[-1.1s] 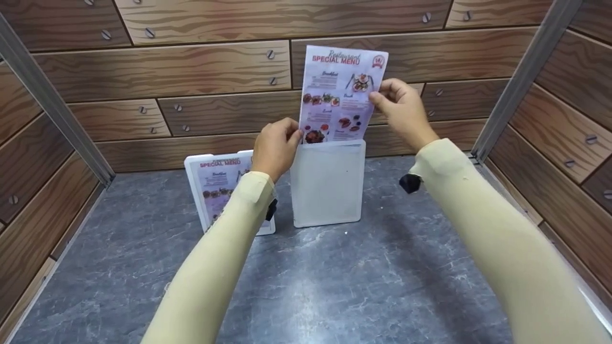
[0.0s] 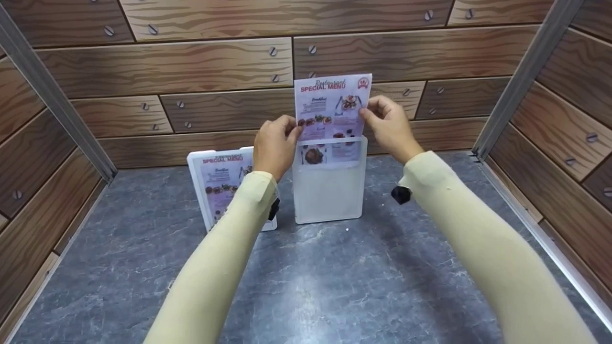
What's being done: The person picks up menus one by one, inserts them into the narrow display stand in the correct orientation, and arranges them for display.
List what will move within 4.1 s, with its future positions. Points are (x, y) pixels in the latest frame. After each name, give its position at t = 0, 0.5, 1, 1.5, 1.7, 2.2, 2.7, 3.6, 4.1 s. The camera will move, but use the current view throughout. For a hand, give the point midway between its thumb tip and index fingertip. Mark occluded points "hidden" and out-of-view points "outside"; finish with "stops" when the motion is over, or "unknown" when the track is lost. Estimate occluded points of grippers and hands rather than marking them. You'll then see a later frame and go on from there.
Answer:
purple printed menu sheet: (332, 123) (329, 134) (328, 141) (329, 143) (330, 144) (330, 154) (331, 155) (331, 163) (329, 173)
right hand: (367, 118) (365, 123) (366, 130) (366, 129) (367, 127) (365, 137) (368, 128) (368, 129) (368, 138)

